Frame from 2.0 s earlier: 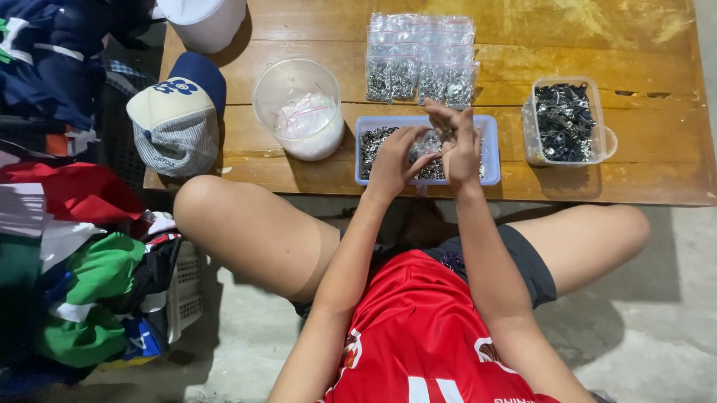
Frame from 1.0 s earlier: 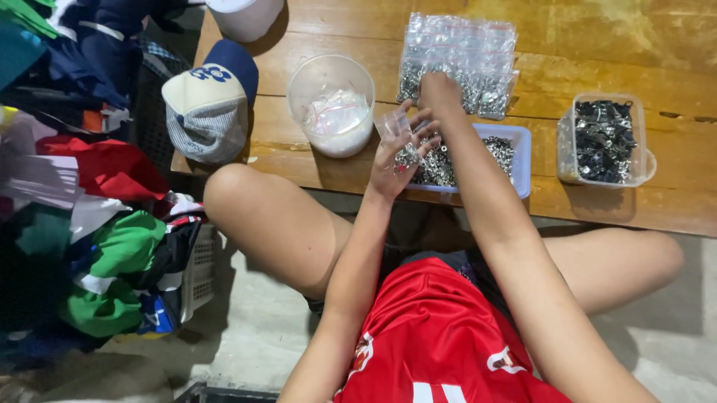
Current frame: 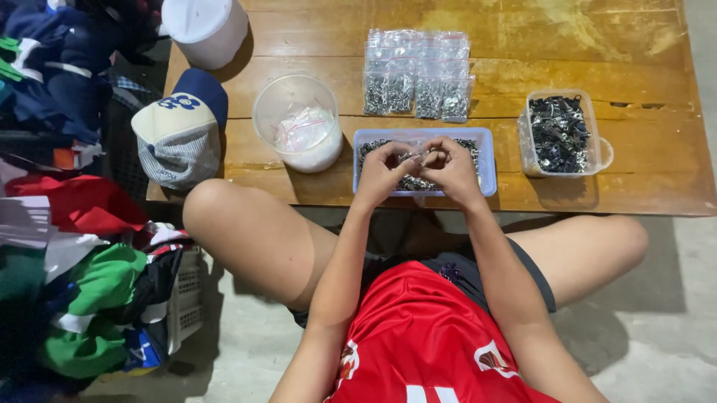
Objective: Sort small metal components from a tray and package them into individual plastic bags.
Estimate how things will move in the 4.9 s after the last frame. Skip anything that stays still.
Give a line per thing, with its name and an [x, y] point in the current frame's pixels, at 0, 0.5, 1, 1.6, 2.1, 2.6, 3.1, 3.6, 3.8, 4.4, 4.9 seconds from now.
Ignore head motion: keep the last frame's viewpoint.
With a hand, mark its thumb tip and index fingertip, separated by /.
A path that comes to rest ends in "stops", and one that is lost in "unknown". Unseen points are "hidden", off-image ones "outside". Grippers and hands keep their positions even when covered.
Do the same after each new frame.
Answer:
small clear zip bag of metal parts: [413, 163] [402, 98] [402, 100] [404, 100] [442, 112] [432, 119] [427, 119] [400, 101] [402, 102] stops
left hand: [421, 159]/[418, 150] [414, 94]/[405, 89] [409, 92]/[391, 70] [412, 96]/[412, 87] [442, 100]/[443, 94] [428, 115]/[428, 97] [427, 116]/[424, 92] [408, 100]/[403, 79] [410, 98]/[408, 82] [407, 88]/[401, 62] [411, 123]/[420, 107]
right hand: [412, 170]/[421, 147] [416, 171]/[427, 163] [418, 171]/[426, 164] [422, 167]/[426, 162] [427, 133]/[430, 120] [428, 124]/[432, 130] [430, 128]/[432, 129] [452, 152]/[454, 143] [449, 154]/[450, 145] stops

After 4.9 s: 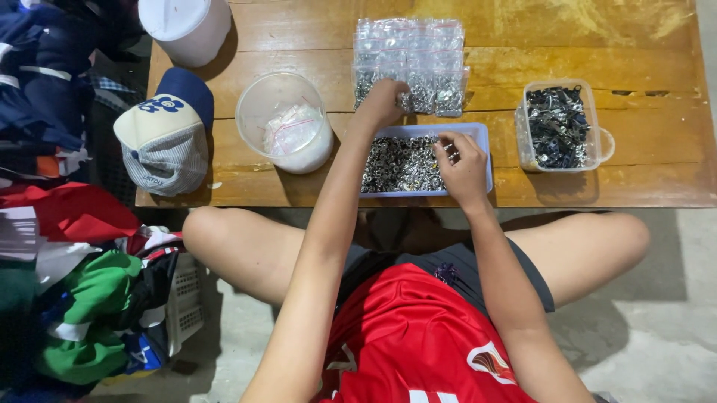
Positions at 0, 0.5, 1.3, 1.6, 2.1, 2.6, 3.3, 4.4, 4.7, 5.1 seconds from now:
small clear zip bag: hidden hidden hidden hidden [397, 163] [411, 147] [408, 125] [418, 145] stops
left hand: [401, 110]/[410, 93] [396, 118]/[401, 109] [308, 114]/[300, 102] [293, 96]/[288, 71] [404, 141]/[409, 139] [418, 140]/[401, 125] [401, 122]/[406, 116] [417, 132]/[418, 131] [419, 136]/[418, 134] [422, 137]/[419, 131]
right hand: [438, 143]/[440, 137] [438, 142]/[438, 138] [436, 142]/[436, 141] [436, 142]/[435, 142] [422, 147]/[423, 141] [429, 139]/[427, 142] [421, 144]/[422, 134] stops

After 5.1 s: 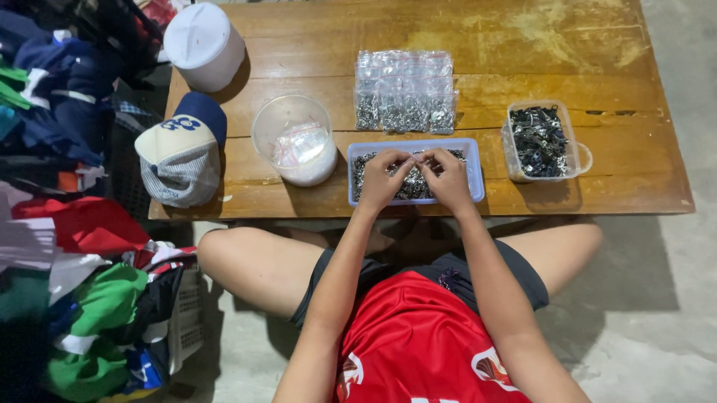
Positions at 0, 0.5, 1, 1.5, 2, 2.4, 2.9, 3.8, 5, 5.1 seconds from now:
small clear zip bag: [414, 172] [415, 172] [414, 170] [417, 169] [414, 167] [413, 170] [415, 171] [395, 159] [404, 160] [383, 159]
left hand: [417, 161]/[414, 157] [418, 161]/[417, 154] [416, 157]/[417, 153] [415, 157]/[422, 154] [419, 163]/[421, 156] [424, 174]/[422, 161] [425, 177]/[425, 162] [405, 160]/[407, 149] [410, 167]/[407, 146] [383, 145]/[394, 133]
right hand: [419, 164]/[418, 160] [419, 163]/[419, 160] [419, 162]/[416, 158] [421, 161]/[418, 159] [420, 168]/[417, 164] [412, 172]/[412, 171] [416, 175]/[409, 175] [438, 161]/[441, 154] [424, 152]/[421, 148] [429, 157]/[426, 153]

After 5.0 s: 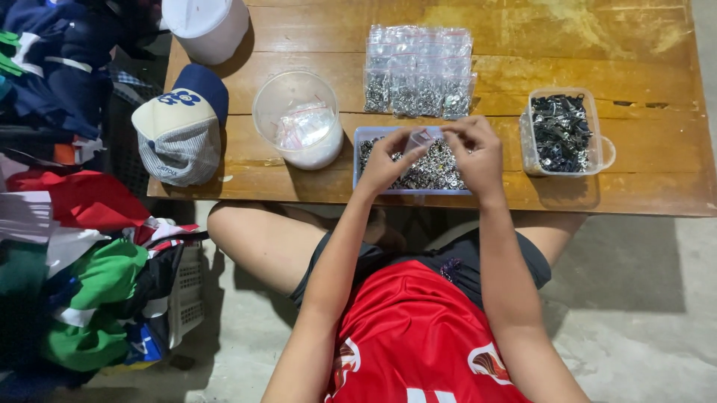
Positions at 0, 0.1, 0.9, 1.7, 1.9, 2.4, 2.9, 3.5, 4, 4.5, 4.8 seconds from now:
small clear zip bag: [421, 142] [399, 141] [373, 139] [375, 139] [377, 139] [376, 139] [376, 138] [374, 139] [372, 138] [392, 134] [416, 146]
left hand: [428, 150]/[425, 128] [400, 126]/[412, 113] [356, 124]/[381, 110] [358, 125]/[385, 111] [360, 125]/[386, 111] [359, 125]/[385, 111] [361, 126]/[387, 111] [355, 126]/[382, 110] [353, 125]/[380, 108] [396, 133]/[403, 117] [435, 157]/[424, 126]
right hand: [444, 135]/[440, 130] [448, 140]/[444, 137] [438, 160]/[435, 159] [471, 139]/[460, 136] [438, 168]/[435, 167] [444, 157]/[441, 157] [436, 167]/[434, 163] [416, 167]/[412, 162] [427, 162]/[417, 155] [444, 129]/[442, 128] [468, 107]/[459, 116]

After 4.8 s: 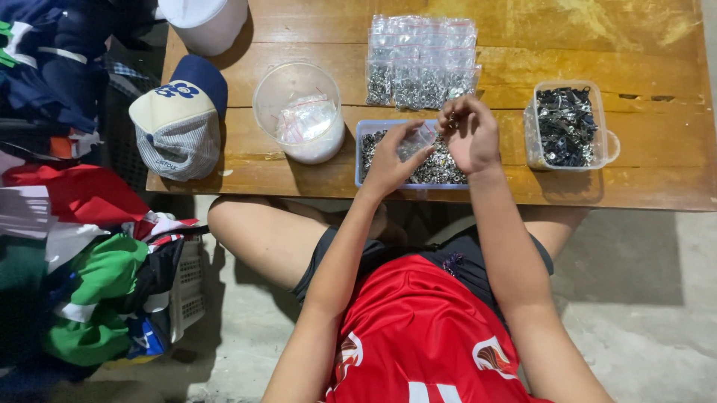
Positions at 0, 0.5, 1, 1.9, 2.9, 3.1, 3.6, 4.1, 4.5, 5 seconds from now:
small clear zip bag: [417, 141] [415, 143] [391, 137] [360, 132] stops
left hand: [436, 152]/[425, 120] [434, 151]/[425, 121] [369, 121]/[399, 106] [348, 125]/[353, 103] [347, 126]/[356, 104] [348, 124]/[356, 102] [348, 125]/[357, 103] [354, 126]/[364, 104] stops
right hand: [469, 101]/[460, 110] [476, 101]/[428, 108] [404, 152]/[407, 129] [407, 156]/[407, 156] [394, 150]/[394, 150] [408, 139]/[402, 138] [391, 150]/[390, 151] [396, 128]/[398, 139] [386, 148]/[378, 142] [404, 141]/[404, 145]

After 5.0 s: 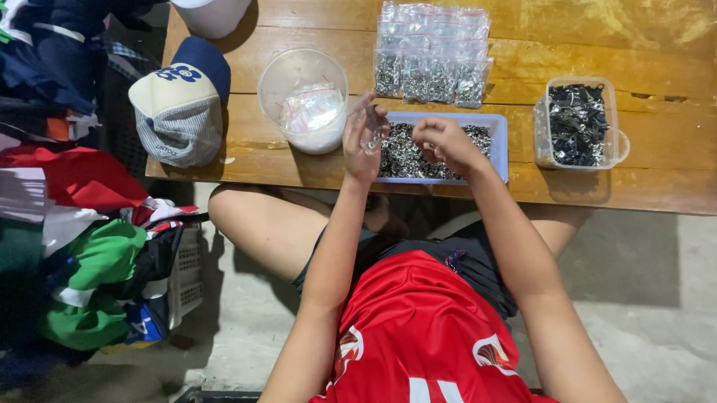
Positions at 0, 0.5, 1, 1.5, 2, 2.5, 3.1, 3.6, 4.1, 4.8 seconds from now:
small clear zip bag: [369, 127] [368, 127] [370, 125] [369, 126] [368, 127] [368, 127] [368, 127] [366, 129] [400, 125] [428, 143]
left hand: [363, 114]/[372, 95] [362, 114]/[372, 94] [363, 115]/[373, 94] [362, 114]/[372, 93] [363, 114]/[372, 94] [362, 115]/[372, 94] [357, 116]/[370, 94] [353, 117]/[370, 96] [411, 116]/[417, 107] [444, 160]/[438, 122]
right hand: [412, 134]/[411, 138] [396, 161]/[395, 162] [428, 118]/[432, 127] [401, 139]/[397, 136] [436, 118]/[430, 120] [391, 143]/[387, 134] [401, 122]/[403, 128] [389, 132]/[387, 134] [477, 111]/[459, 118] [485, 100]/[455, 103]

